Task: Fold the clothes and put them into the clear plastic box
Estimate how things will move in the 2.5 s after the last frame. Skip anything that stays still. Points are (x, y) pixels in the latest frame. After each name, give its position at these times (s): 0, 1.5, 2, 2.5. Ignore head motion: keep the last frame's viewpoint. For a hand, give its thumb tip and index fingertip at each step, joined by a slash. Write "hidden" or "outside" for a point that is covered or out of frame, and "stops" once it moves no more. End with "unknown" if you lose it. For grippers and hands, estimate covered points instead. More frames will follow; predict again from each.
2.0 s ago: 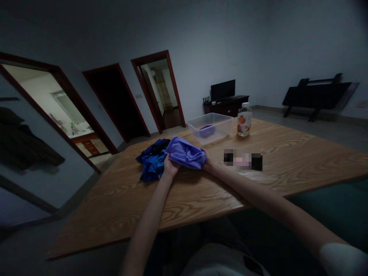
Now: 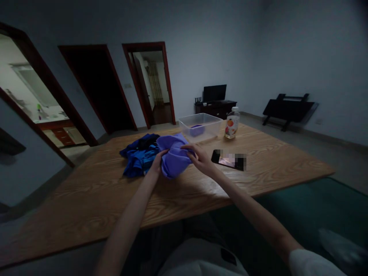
purple garment: (174, 156) (186, 168) stops
left hand: (171, 150)/(173, 151) (182, 163)/(179, 155) stops
right hand: (186, 153)/(181, 148) (229, 163)/(228, 149) (225, 160)/(224, 146) (217, 163)/(213, 157)

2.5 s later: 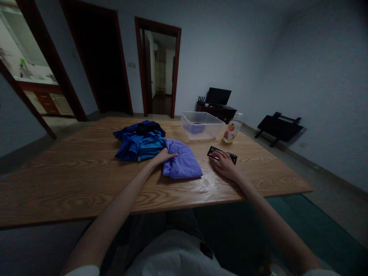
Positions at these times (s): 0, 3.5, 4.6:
left hand: (180, 155)/(178, 149) (175, 142)/(177, 143) (172, 148)/(173, 148)
right hand: (213, 162)/(210, 156) (186, 146)/(182, 146) (188, 145)/(184, 144)

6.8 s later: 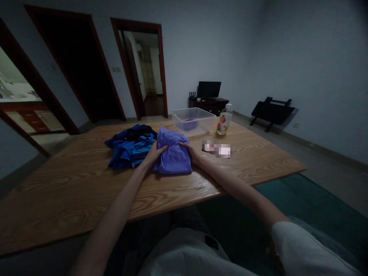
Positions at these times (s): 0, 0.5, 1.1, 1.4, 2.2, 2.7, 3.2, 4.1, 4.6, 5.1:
purple garment: (173, 153) (175, 152) (175, 152) (174, 153) (165, 183) (162, 184) (163, 182) (161, 181) (166, 196) (156, 186)
left hand: (168, 145)/(165, 139) (170, 145)/(165, 139) (172, 148)/(170, 142) (171, 148)/(170, 141) (165, 168)/(167, 159) (147, 176)/(144, 171) (146, 175)/(143, 169) (149, 177)/(147, 162) (146, 199)/(149, 187) (139, 170)/(136, 162)
right hand: (179, 145)/(175, 144) (178, 143)/(176, 146) (180, 145)/(177, 144) (180, 144)/(176, 144) (198, 179)/(195, 164) (176, 174)/(171, 164) (177, 171)/(170, 162) (180, 176)/(170, 171) (182, 190)/(174, 187) (165, 167)/(162, 161)

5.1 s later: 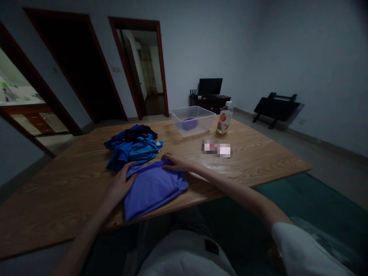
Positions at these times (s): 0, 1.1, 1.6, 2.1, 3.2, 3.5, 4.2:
purple garment: (154, 188) (156, 181) (149, 195) (159, 194) (155, 186) (169, 150) hidden
left hand: (136, 171)/(135, 164) (144, 193)/(143, 178) (120, 240)/(133, 216) (144, 211)/(144, 205) (152, 170)/(153, 164) (155, 163)/(162, 162) (158, 157)/(166, 154)
right hand: (163, 168)/(161, 162) (162, 203)/(150, 192) (163, 216)/(155, 213) (177, 201)/(176, 201) (167, 187)/(159, 181) (181, 141)/(177, 136) unknown

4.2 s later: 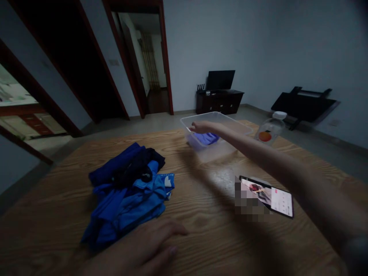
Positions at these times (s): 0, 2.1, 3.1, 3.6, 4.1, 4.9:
blue shirt with white print: (143, 202) (196, 260) outside outside outside (191, 268)
left hand: (172, 253)/(186, 235) (153, 251)/(163, 230) outside/(210, 265) (174, 249)/(187, 228) (162, 232)/(165, 216) outside

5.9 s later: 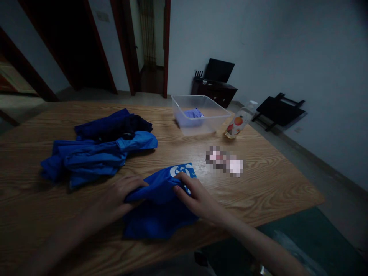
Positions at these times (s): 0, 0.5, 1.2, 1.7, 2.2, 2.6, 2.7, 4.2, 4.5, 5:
blue shirt with white print: (161, 202) (162, 198) (168, 189) (167, 200) (166, 199) (168, 198) (168, 198) (163, 205) (151, 208) (147, 213)
left hand: (145, 197)/(149, 192) (155, 189)/(157, 163) (153, 160)/(153, 151) (126, 194)/(138, 188) (121, 182)/(131, 172) (139, 208)/(130, 217) (139, 206)/(132, 213) (140, 192)/(151, 179) (143, 178)/(146, 166) (146, 180)/(147, 166)
right hand: (173, 188)/(174, 189) (175, 167)/(172, 167) unknown

